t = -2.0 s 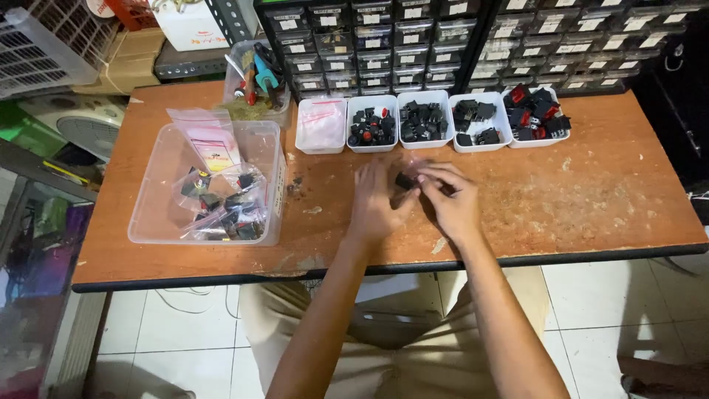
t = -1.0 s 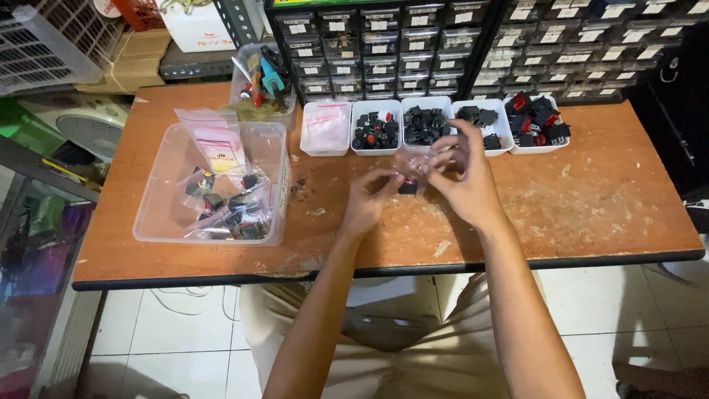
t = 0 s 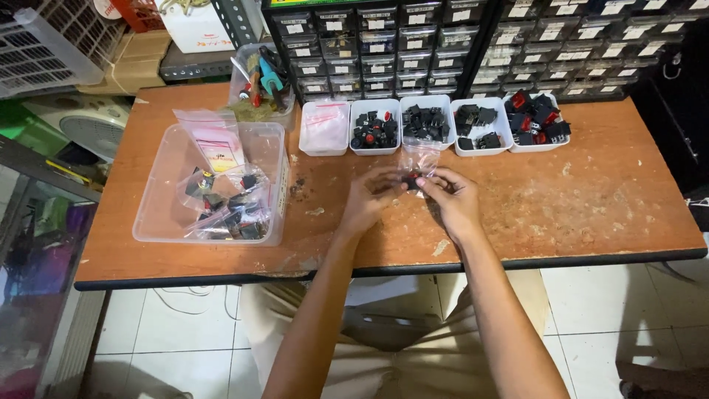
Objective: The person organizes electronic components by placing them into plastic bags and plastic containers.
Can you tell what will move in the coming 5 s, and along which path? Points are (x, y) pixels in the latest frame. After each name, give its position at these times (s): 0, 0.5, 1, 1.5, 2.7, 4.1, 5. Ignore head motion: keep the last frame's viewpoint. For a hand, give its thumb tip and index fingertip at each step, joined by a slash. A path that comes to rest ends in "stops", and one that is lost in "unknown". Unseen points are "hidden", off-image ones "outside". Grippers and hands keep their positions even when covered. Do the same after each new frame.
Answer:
small zip bag with a red and black rocker switch: (415, 171) (415, 179) (416, 184) (414, 188) (413, 186) (412, 187) (411, 193)
right hand: (420, 181)/(425, 168) (417, 183)/(423, 171) (415, 184)/(424, 165) (415, 188)/(424, 168) (412, 176)/(414, 175) (413, 186)/(413, 178) (412, 185)/(411, 183)

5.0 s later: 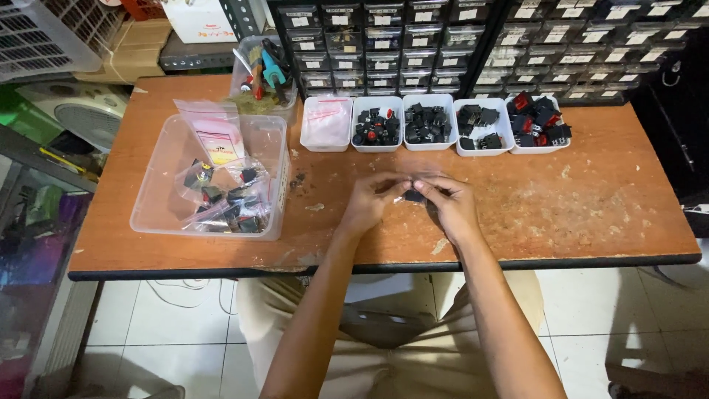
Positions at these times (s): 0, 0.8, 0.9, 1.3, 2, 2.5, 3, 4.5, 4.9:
small zip bag with a red and black rocker switch: (412, 191) (412, 190) (412, 192) (409, 202) (407, 201) (407, 199) (409, 201) (397, 190) (248, 157)
left hand: (411, 185)/(410, 174) (409, 182)/(407, 176) (414, 187)/(408, 171) (411, 185)/(410, 171) (405, 179)/(407, 173) (403, 175)/(406, 171) (407, 178)/(409, 174) (389, 174)/(391, 174) (225, 147)/(226, 142)
right hand: (413, 182)/(412, 181) (424, 171)/(422, 172) (422, 174)/(420, 174) (410, 185)/(411, 176) (416, 178)/(415, 172) (420, 177)/(416, 173) (414, 178)/(413, 174) (442, 169)/(431, 169) (435, 169)/(426, 169)

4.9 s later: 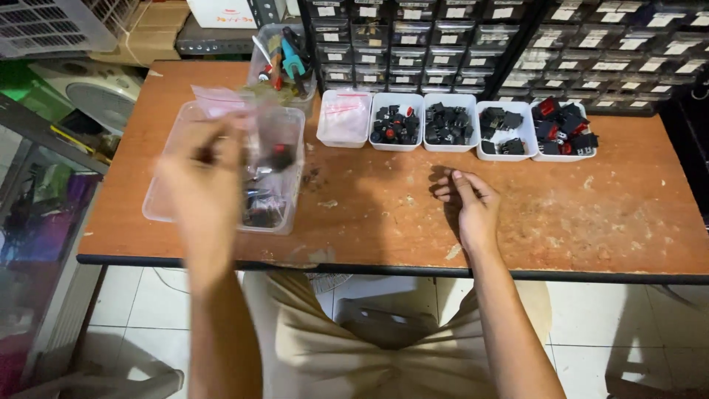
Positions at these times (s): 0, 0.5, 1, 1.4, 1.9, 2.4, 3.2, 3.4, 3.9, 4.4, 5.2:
small clear zip bag: hidden hidden hidden hidden hidden hidden hidden (346, 122) (381, 137) (440, 181) (420, 212)
left hand: (246, 138)/(248, 133) (282, 145)/(277, 134) (366, 146)/(350, 149) (337, 155)/(340, 141) (346, 123)/(347, 122) (331, 110)/(338, 106) (361, 129)/(368, 129) (352, 129)/(357, 127) (367, 123)/(367, 115) (419, 174)/(415, 155) (425, 187)/(426, 180)
right hand: (455, 171)/(446, 171) (453, 173)/(444, 173) (447, 175)/(439, 175) (448, 174)/(440, 177) (446, 176)/(438, 178) (446, 177)/(440, 173) (443, 179)/(438, 180) (443, 178)/(437, 181) (446, 178)/(440, 169) (437, 188)/(446, 167) (421, 201)/(424, 191)

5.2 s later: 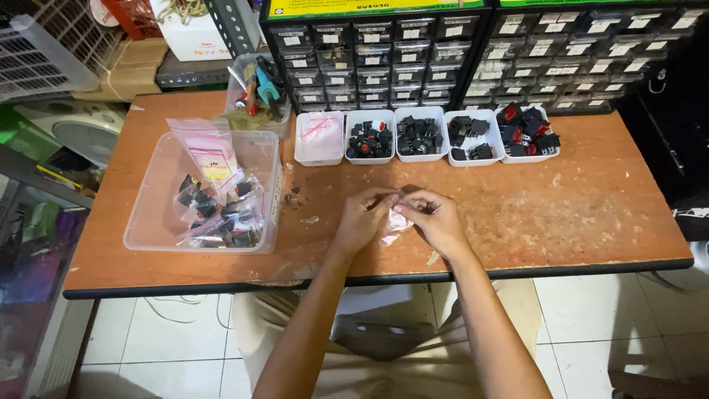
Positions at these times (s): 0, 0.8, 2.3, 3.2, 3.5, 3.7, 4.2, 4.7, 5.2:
small clear zip bag: (395, 221) (391, 210) (401, 200) (398, 197) (398, 198) (394, 196) (384, 194) (390, 197) (402, 196)
left hand: (399, 196)/(399, 190) (380, 185)/(382, 181) (418, 207)/(407, 196) (404, 201)/(399, 201) (403, 209)/(392, 212) (404, 198)/(394, 205) (382, 197)/(373, 194) (398, 200)/(400, 195) (381, 187)/(382, 182)
right hand: (395, 211)/(397, 200) (406, 197)/(403, 193) (406, 200)/(408, 196) (404, 202)/(408, 204) (419, 200)/(420, 198) (402, 205)/(404, 199) (385, 218)/(391, 207) (393, 214)/(397, 211) (409, 212)/(408, 207)

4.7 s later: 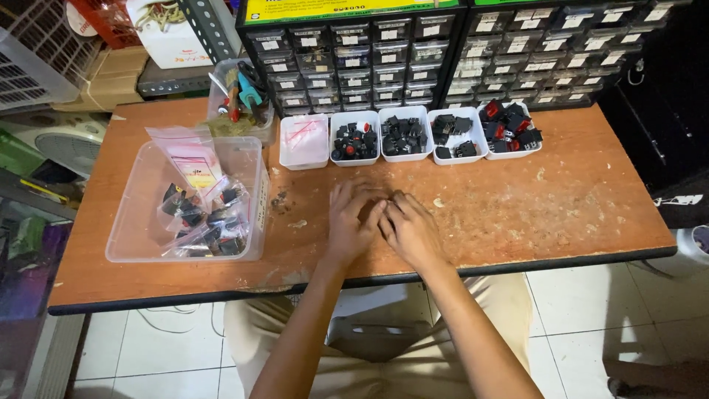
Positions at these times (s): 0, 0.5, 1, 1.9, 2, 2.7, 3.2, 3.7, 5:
black rocker switch: hidden hidden hidden hidden hidden (490, 128) (407, 186) (403, 193) (395, 191)
left hand: (384, 200)/(386, 195) (367, 188)/(368, 183) (350, 183)/(350, 180) (395, 215)/(380, 183) (395, 211)/(379, 182) (402, 210)/(384, 174) (401, 210)/(383, 176) (402, 214)/(388, 186) (377, 197)/(376, 183)
right hand: (380, 214)/(385, 211) (396, 212)/(395, 206) (402, 201)/(400, 196) (398, 206)/(391, 203) (407, 201)/(403, 185) (475, 138)/(481, 124) (412, 193)/(420, 177) (404, 200)/(412, 187) (407, 190)/(403, 185)

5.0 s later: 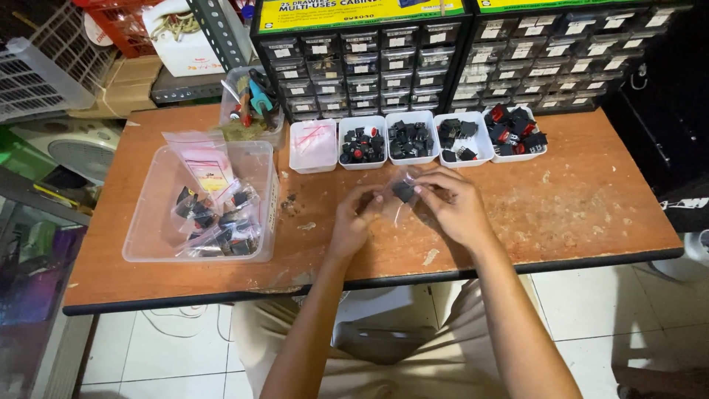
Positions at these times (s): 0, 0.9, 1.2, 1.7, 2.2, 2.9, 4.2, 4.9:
small clear zip bag: (399, 197) (398, 190) (402, 187) (398, 189) (404, 189) (405, 201) (401, 210) (399, 214)
black rocker switch: (403, 192) (398, 199) (402, 196) (398, 207) (402, 203) (400, 212) (400, 217) (399, 222)
left hand: (385, 198)/(385, 185) (396, 207)/(387, 186) (395, 210)/(391, 190) (396, 206)/(393, 193) (395, 211)/(387, 185) (393, 216)/(389, 193) (394, 213)/(390, 195) (406, 212)/(400, 208)
right hand: (415, 191)/(411, 186) (400, 206)/(403, 189) (408, 196)/(410, 181) (401, 207)/(403, 199) (413, 199)/(415, 188) (407, 209)/(410, 195) (401, 212)/(402, 196) (398, 215)/(400, 205)

